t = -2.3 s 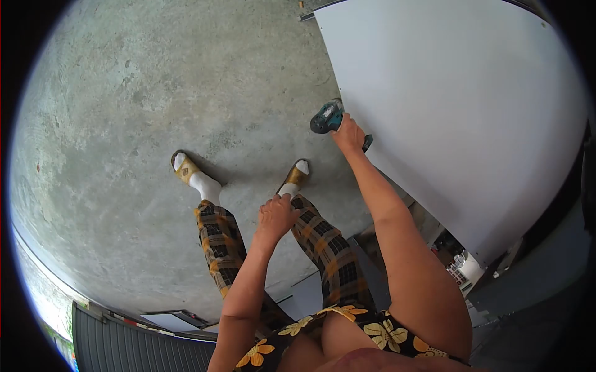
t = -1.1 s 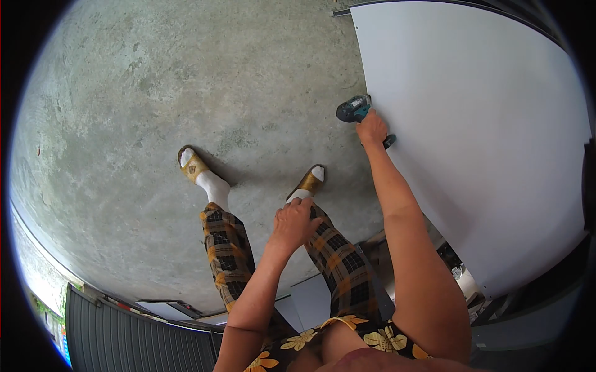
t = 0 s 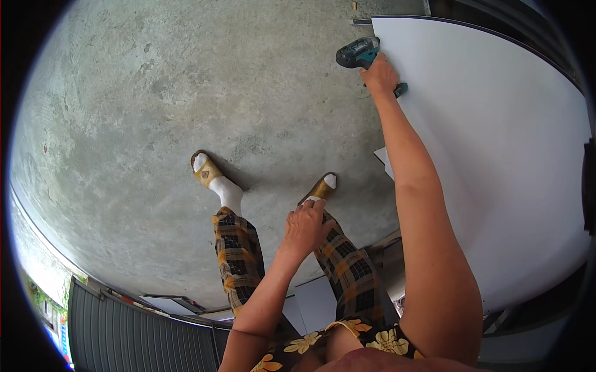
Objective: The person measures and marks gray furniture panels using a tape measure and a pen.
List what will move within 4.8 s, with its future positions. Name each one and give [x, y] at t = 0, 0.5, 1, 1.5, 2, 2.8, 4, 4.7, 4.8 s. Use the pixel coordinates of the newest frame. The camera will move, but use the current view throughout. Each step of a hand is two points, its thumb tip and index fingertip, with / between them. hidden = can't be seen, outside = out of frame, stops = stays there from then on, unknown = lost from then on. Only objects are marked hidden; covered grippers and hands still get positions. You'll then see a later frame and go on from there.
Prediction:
teal and black cordless drill: [362, 56] [352, 124] [371, 175] [373, 173] [374, 174] [344, 300] hidden hidden hidden
left hand: [330, 223]/[322, 202] [330, 223]/[323, 204] [331, 229]/[323, 210] [330, 231]/[323, 213] [328, 231]/[322, 212] [196, 316]/[188, 303] unknown
right hand: [363, 70]/[379, 60] [352, 138]/[367, 123] [369, 186]/[380, 178] [372, 184]/[384, 177] [372, 185]/[383, 177] [343, 323]/[357, 294] unknown

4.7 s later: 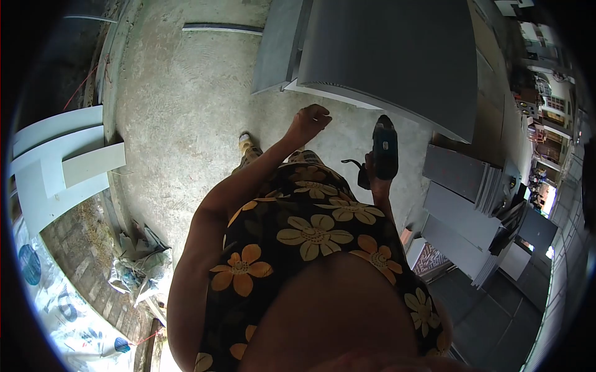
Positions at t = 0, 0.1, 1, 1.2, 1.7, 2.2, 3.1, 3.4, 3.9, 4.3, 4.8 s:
teal and black cordless drill: [385, 152] [384, 148] [342, 138] [330, 130] [324, 139] [340, 192] [367, 250] [386, 240] [424, 226] [451, 206] [510, 180]
left hand: [329, 119]/[325, 115] [329, 123]/[326, 119] [312, 130]/[310, 127] [304, 128]/[303, 125] [291, 122]/[290, 120] [288, 147]/[288, 146] [413, 193]/[407, 191] [442, 191]/[436, 190] [475, 176]/[472, 174] [485, 159]/[482, 158] [492, 145]/[489, 143]
right hand: [364, 157]/[375, 152] [364, 154]/[376, 150] [336, 148]/[344, 129] [327, 140]/[336, 120] [321, 151]/[326, 138] [333, 203]/[340, 203] [359, 254]/[358, 257] [378, 247]/[375, 249] [419, 231]/[416, 234] [447, 210]/[446, 212] [505, 183]/[508, 184]

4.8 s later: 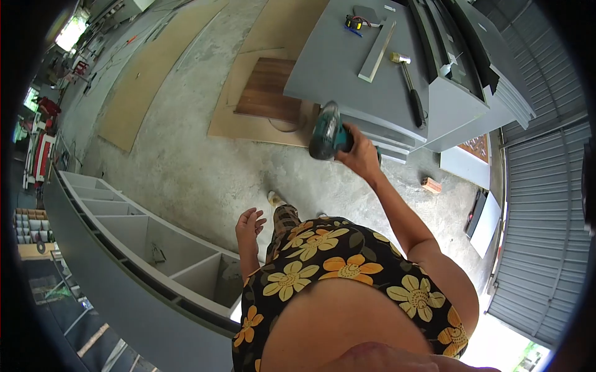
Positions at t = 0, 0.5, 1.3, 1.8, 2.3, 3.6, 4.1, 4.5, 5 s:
teal and black cordless drill: [332, 135] [334, 82] hidden hidden [334, 73] stops
left hand: [254, 213]/[255, 209] [207, 154]/[209, 153] unknown
right hand: [339, 151]/[346, 125] [332, 91]/[344, 74] unknown

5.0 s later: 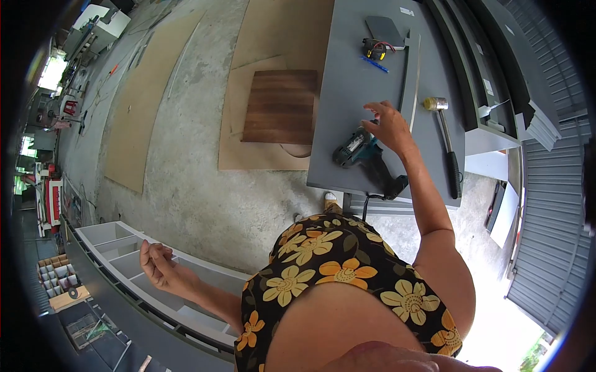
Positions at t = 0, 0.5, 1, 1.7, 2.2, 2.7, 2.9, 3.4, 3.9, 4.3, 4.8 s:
yellow and black tape measure: [374, 49] [374, 49] [374, 49] [375, 44] [359, 67] [368, 87] [367, 88] [371, 87] [373, 108] [330, 184] [303, 203]
left hand: [152, 251]/[146, 242] [155, 248]/[150, 239] [157, 251]/[151, 243] [160, 250]/[155, 240] [182, 217]/[177, 207] [196, 212]/[193, 204] [197, 215]/[193, 206] [206, 212]/[202, 204] [245, 201]/[244, 191] [289, 189]/[318, 179] [282, 205]/[305, 186]
right hand: [366, 123]/[368, 107] [366, 110]/[369, 97] [370, 64]/[380, 47] [364, 50]/[381, 41] [356, 80]/[363, 63] [365, 100]/[374, 82] [366, 100]/[374, 83] [369, 99]/[379, 79] [373, 123]/[379, 87] [326, 208]/[324, 165] [306, 228]/[304, 187]

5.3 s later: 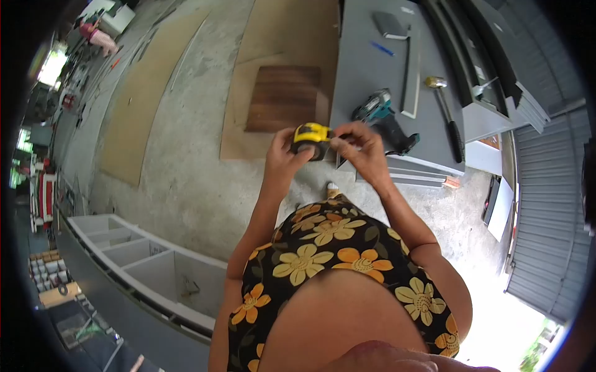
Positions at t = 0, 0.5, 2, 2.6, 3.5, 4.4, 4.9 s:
yellow and black tape measure: [311, 141] [310, 166] [284, 196] [237, 173] [133, 149] [135, 52] [162, 17]
left hand: [311, 150]/[297, 130] [313, 178]/[299, 155] [285, 213]/[289, 171] [251, 185]/[242, 161] [143, 155]/[133, 142] [138, 58]/[138, 48] [162, 26]/[166, 15]
right hand: [334, 145]/[337, 136] [332, 165]/[332, 166] [304, 183]/[308, 179] [278, 123]/[283, 126] [141, 132]/[139, 128] [139, 49]/[140, 46] [161, 15]/[164, 16]

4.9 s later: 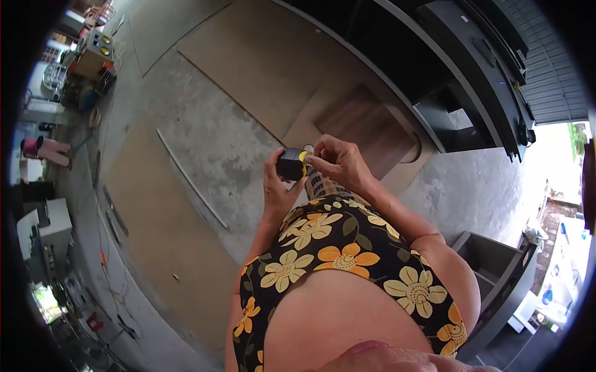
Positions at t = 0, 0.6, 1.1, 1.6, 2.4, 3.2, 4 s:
yellow and black tape measure: [292, 164] [270, 26] outside outside outside outside outside
left hand: [303, 178]/[282, 151] [271, 37]/[260, 25] outside outside outside outside outside
right hand: [312, 160]/[319, 158] [280, 23]/[283, 22] outside outside outside outside outside

